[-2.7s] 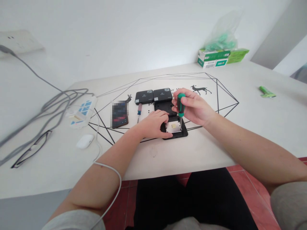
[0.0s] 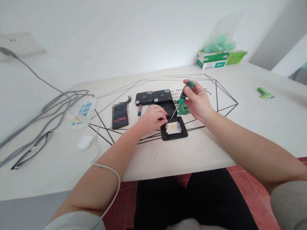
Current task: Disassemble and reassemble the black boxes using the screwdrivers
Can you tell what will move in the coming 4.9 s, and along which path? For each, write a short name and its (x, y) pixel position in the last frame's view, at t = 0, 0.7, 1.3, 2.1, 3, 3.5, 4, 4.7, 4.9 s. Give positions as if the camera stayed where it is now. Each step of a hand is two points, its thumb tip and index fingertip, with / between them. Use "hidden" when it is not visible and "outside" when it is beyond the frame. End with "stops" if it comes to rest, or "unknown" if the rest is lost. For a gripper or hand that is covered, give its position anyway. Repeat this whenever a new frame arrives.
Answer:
green and black screwdriver: (182, 100) (194, 96) (200, 95) (204, 104) stops
silver metal plate with yellow pad: (173, 128) (173, 128) (173, 128) (173, 123) (189, 125) stops
green circuit board: (184, 109) (184, 109) (184, 109) (184, 109) (185, 108) (185, 103) (170, 100) (164, 110) (166, 110)
left hand: (166, 119)/(164, 122) (148, 110)/(151, 111) (148, 107)/(151, 106) (167, 134)/(162, 126) (165, 133)/(162, 129) (166, 128)/(163, 125) (161, 117)/(157, 106) (162, 118)/(157, 107) (161, 117)/(158, 110)

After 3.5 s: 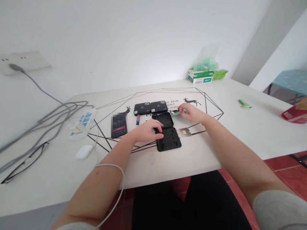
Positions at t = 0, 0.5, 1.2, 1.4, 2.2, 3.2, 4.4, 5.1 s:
silver metal plate with yellow pad: (184, 133) (184, 133) (184, 133) (184, 133) (184, 133) (184, 133) (168, 137) (168, 139)
green circuit board: (179, 113) (166, 111) (161, 119) stops
left hand: (163, 136)/(160, 134) (158, 126)/(155, 116) (159, 126)/(155, 117) (158, 125)/(155, 120) (157, 126)/(156, 121) (155, 129)/(157, 120) (156, 130)/(154, 116) (158, 134)/(155, 116)
right hand: (182, 116)/(181, 116) (173, 113)/(175, 114) (162, 124)/(162, 124) (163, 124)/(166, 119) (170, 124)/(168, 121) (177, 130)/(176, 122) (172, 142)/(169, 134) (168, 135)/(168, 130)

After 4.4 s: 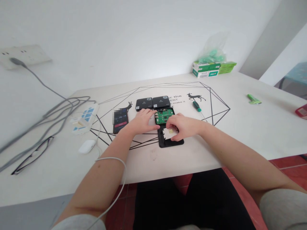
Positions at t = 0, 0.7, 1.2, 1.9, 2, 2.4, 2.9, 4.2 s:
green and black screwdriver: (199, 109) (199, 109) (198, 106) (166, 110) (165, 111) (163, 112) (162, 113) (166, 106)
left hand: (159, 126)/(156, 112) (160, 130)/(157, 112) (148, 118)/(147, 117) (146, 117)/(148, 117) (146, 117)/(148, 117) (146, 117)/(148, 117) (146, 117)/(149, 118) (146, 110)/(148, 110)
right hand: (174, 139)/(172, 130) (170, 132)/(171, 126) (193, 108)/(196, 106) (168, 113)/(170, 107) (166, 115)/(169, 108) (165, 117)/(168, 110) (165, 117)/(166, 111) (170, 108)/(173, 104)

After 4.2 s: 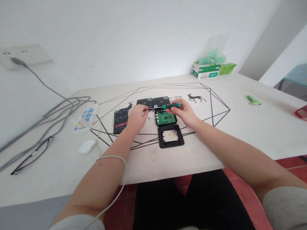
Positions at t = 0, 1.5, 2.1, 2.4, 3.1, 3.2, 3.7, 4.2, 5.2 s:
green and black screwdriver: (166, 107) (169, 108) (169, 109) (169, 109) (169, 109) (169, 108) (174, 106) (170, 111) (164, 118)
left hand: (146, 111)/(149, 111) (154, 116)/(155, 118) (156, 119)/(153, 121) (156, 120)/(154, 121) (157, 121)/(154, 122) (158, 121)/(155, 122) (161, 120)/(160, 123) (166, 134)/(163, 133) (165, 138)/(164, 139)
right hand: (170, 108)/(174, 104) (170, 108)/(173, 101) (170, 110)/(172, 102) (170, 110)/(173, 102) (170, 110)/(173, 101) (170, 110)/(173, 100) (176, 104)/(180, 92) (171, 111)/(173, 96) (164, 120)/(161, 105)

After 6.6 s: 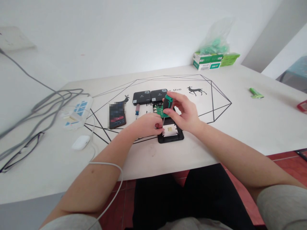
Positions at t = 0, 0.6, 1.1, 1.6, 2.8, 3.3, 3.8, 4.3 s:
left hand: (162, 129)/(157, 130) (157, 127)/(160, 128) (158, 128)/(161, 129) (160, 130)/(163, 133) (161, 132)/(164, 133) (163, 130)/(162, 132) (166, 127)/(159, 129) (166, 127)/(159, 129)
right hand: (165, 112)/(164, 94) (165, 112)/(165, 95) (166, 113)/(164, 96) (164, 116)/(159, 100) (166, 114)/(164, 98) (168, 110)/(168, 92) (168, 109)/(169, 93) (168, 107)/(172, 90)

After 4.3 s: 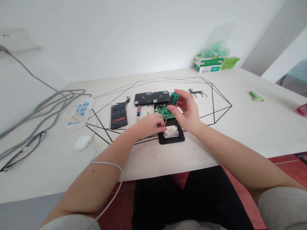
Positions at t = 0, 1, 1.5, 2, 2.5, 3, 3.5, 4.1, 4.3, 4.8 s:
green and black screwdriver: (170, 108) (166, 113) (164, 114) (164, 117) (160, 120) (163, 114) (168, 111) (163, 115) (165, 116) (162, 117)
left hand: (167, 128)/(160, 130) (164, 134)/(163, 134) (160, 131)/(163, 133) (161, 132)/(164, 134) (157, 122)/(159, 122) (149, 107)/(151, 107) (142, 111)/(146, 110) (146, 111)/(149, 113) stops
right hand: (170, 108)/(174, 92) (167, 114)/(165, 97) (164, 116)/(162, 99) (162, 117)/(160, 102) (157, 112)/(153, 107) (156, 107)/(160, 102) (161, 106)/(168, 101) (165, 107)/(160, 103) (160, 111)/(162, 103) (163, 112)/(159, 105)

